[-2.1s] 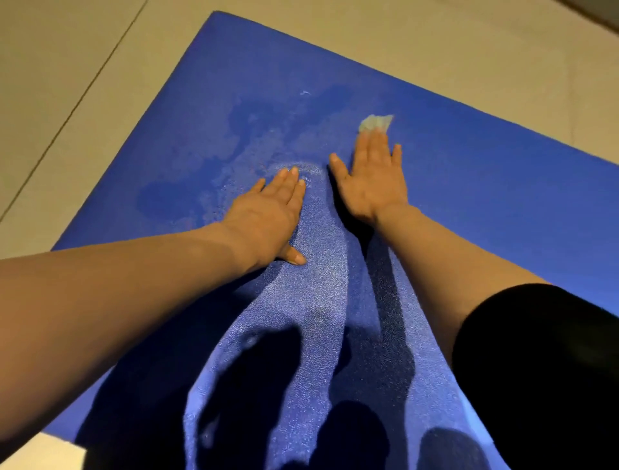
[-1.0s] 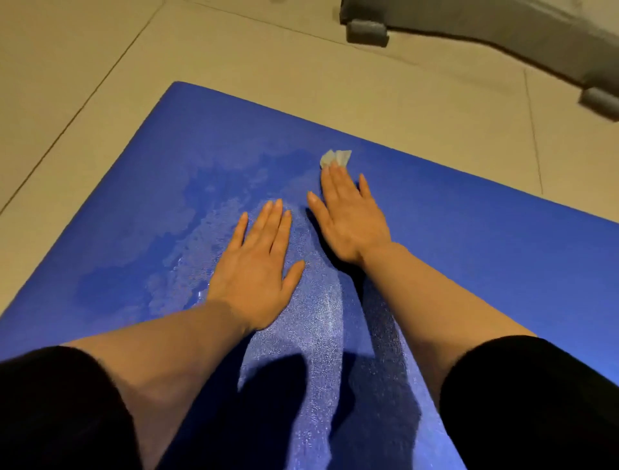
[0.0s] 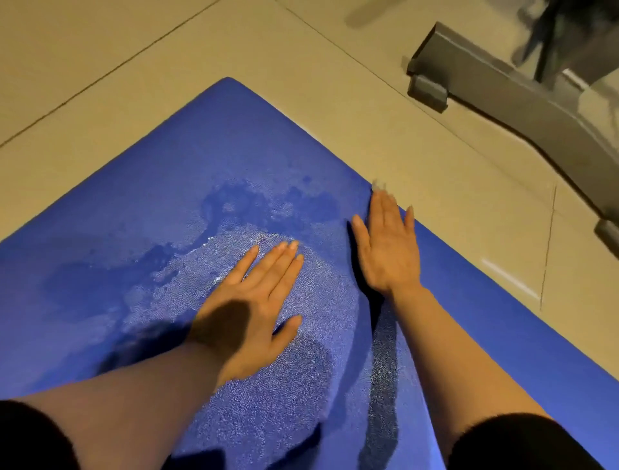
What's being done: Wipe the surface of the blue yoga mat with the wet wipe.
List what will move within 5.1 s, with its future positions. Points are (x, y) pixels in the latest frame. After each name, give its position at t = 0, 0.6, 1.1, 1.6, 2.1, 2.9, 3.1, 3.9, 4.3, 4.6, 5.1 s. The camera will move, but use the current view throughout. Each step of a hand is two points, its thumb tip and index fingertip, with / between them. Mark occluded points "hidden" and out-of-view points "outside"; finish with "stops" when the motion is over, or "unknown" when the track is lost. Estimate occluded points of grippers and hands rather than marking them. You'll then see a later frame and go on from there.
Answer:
white wet wipe: (379, 187) (367, 183) (357, 198) (326, 197) (322, 200) (299, 215) (326, 224) (270, 243) (238, 246) (227, 263) (162, 313)
left hand: (297, 312)/(295, 257) (295, 309)/(292, 253) (295, 306)/(292, 250) (296, 306)/(290, 248) (299, 305)/(293, 245) (233, 364)/(224, 260) (236, 363)/(230, 259) (217, 366)/(224, 261) (154, 404)/(157, 301) (138, 413)/(145, 312) (97, 462)/(112, 359)
right hand: (353, 217)/(375, 188) (333, 205)/(367, 183) (319, 238)/(348, 200) (303, 250)/(319, 207) (302, 250)/(318, 208) (274, 261)/(299, 216) (286, 260)/(321, 225) (239, 298)/(270, 244) (203, 298)/(239, 248) (176, 310)/(225, 264) (86, 390)/(162, 312)

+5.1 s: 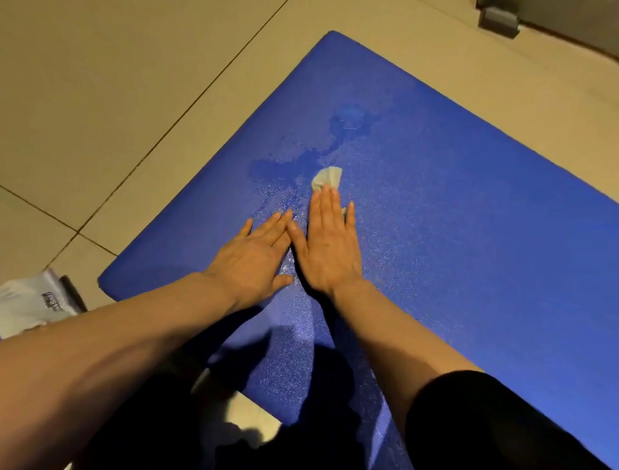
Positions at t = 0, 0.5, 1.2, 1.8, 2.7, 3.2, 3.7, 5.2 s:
white wet wipe: (328, 180) (303, 209) (294, 234) (246, 265) (226, 301) (214, 322) (208, 338) (137, 275)
left hand: (297, 273)/(296, 214) (263, 312)/(262, 247) (226, 357)/(230, 289) (210, 357)/(219, 303) (176, 346)/(184, 294) (174, 358)/(183, 301) (157, 355)/(169, 300) (144, 338)/(137, 277)
right hand: (294, 221)/(320, 189) (278, 264)/(295, 219) (280, 291)/(299, 236) (228, 325)/(248, 271) (187, 340)/(200, 284) (180, 393)/(200, 320) (207, 418)/(213, 350) (136, 338)/(150, 279)

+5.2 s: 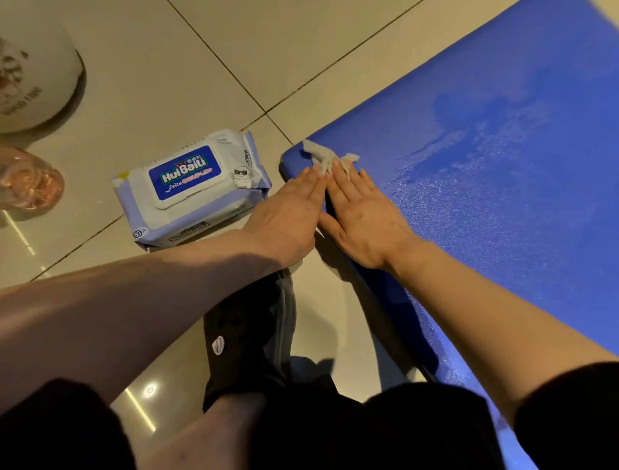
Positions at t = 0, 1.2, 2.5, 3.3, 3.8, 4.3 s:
white wet wipe: (329, 158) (401, 157) (459, 128) (497, 106) (513, 109) (543, 85)
left hand: (310, 216)/(323, 162) (362, 212)/(367, 163) (417, 171)/(424, 126) (431, 157)/(435, 112) (455, 150)/(463, 111) (509, 105)/(524, 65)
right hand: (314, 210)/(329, 168) (377, 191)/(403, 155) (430, 154)/(457, 131) (469, 131)/(497, 115) (483, 135)/(512, 118) (515, 112)/(538, 89)

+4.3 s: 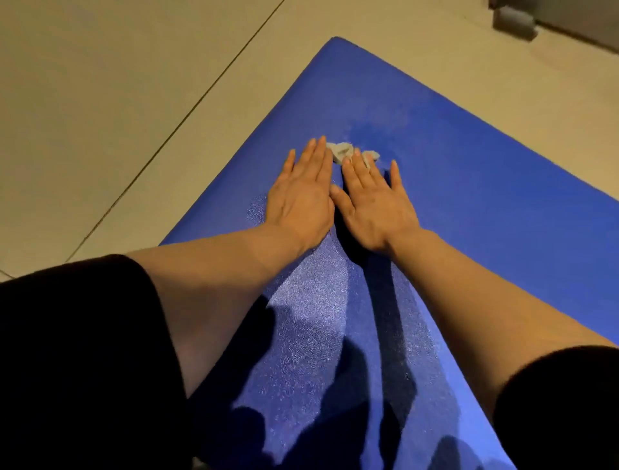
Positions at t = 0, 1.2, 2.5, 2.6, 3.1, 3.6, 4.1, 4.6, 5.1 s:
white wet wipe: (349, 153) (396, 125) (422, 80) (409, 67) (402, 63) (383, 89) (397, 130) (366, 126) (352, 110)
left hand: (326, 182)/(324, 139) (334, 177)/(339, 137) (333, 182)/(338, 147) (334, 181)/(338, 147) (331, 182)/(338, 147) (331, 181)/(339, 144) (331, 178)/(336, 144) (332, 178)/(331, 154) (334, 179)/(318, 135)
right hand: (335, 188)/(350, 154) (379, 154)/(399, 129) (413, 106)/(427, 85) (396, 85)/(405, 69) (384, 82)/(400, 74) (359, 118)/(374, 86) (356, 142)/(374, 117) (339, 145)/(339, 123) (351, 148)/(353, 123)

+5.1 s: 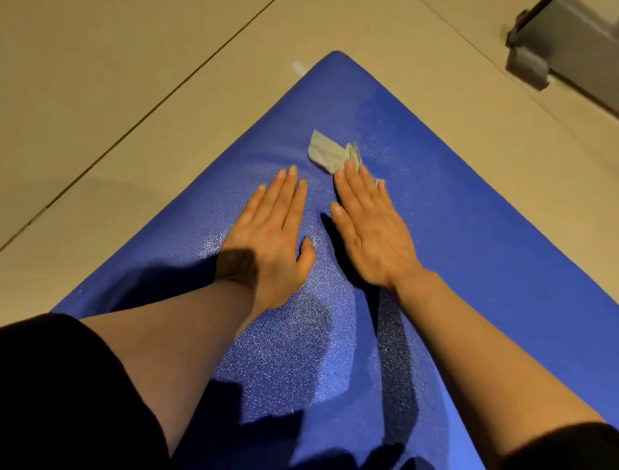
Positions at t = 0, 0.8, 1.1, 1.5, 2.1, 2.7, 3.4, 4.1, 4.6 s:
white wet wipe: (339, 157) (349, 73) (341, 60) (326, 50) (323, 87) (326, 133) (318, 149) (269, 111) (270, 124)
left hand: (307, 233)/(296, 178) (306, 232)/(292, 177) (306, 237)/(292, 181) (304, 236)/(292, 181) (307, 235)/(291, 181) (309, 235)/(294, 179) (313, 225)/(297, 165) (265, 273)/(224, 188) (267, 271)/(227, 188)
right hand: (331, 205)/(339, 168) (343, 114)/(357, 84) (347, 96)/(358, 70) (315, 85)/(332, 59) (312, 136)/(324, 105) (323, 192)/(328, 153) (303, 198)/(322, 162) (268, 159)/(281, 125) (261, 167)/(273, 130)

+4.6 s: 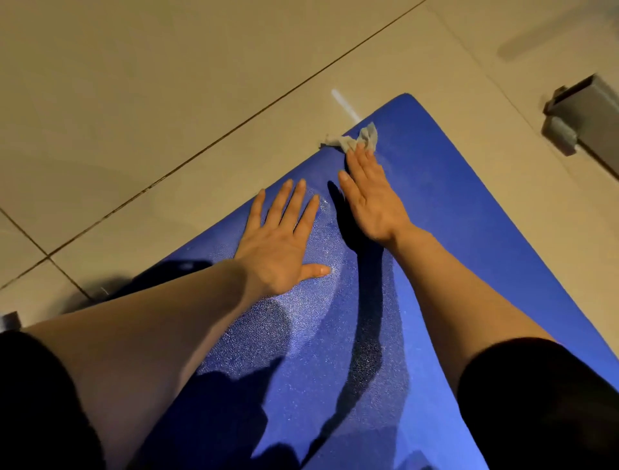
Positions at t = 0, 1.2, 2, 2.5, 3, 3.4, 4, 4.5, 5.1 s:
white wet wipe: (354, 141) (371, 239) (340, 177) (315, 147) (297, 163) (273, 220) (239, 210) (207, 241) (174, 257)
left hand: (332, 262)/(313, 187) (332, 260)/(314, 185) (290, 292)/(275, 213) (290, 292)/(277, 213) (278, 294)/(270, 214) (224, 321)/(215, 250) (195, 356)/(190, 283) (160, 388)/(149, 316) (135, 419)/(124, 343)
right hand: (340, 175)/(352, 147) (328, 272)/(349, 232) (307, 204)/(333, 173) (296, 166)/(310, 149) (289, 192)/(301, 168) (253, 271)/(277, 226) (222, 251)/(243, 209) (190, 287)/(210, 237) (154, 299)/(177, 248)

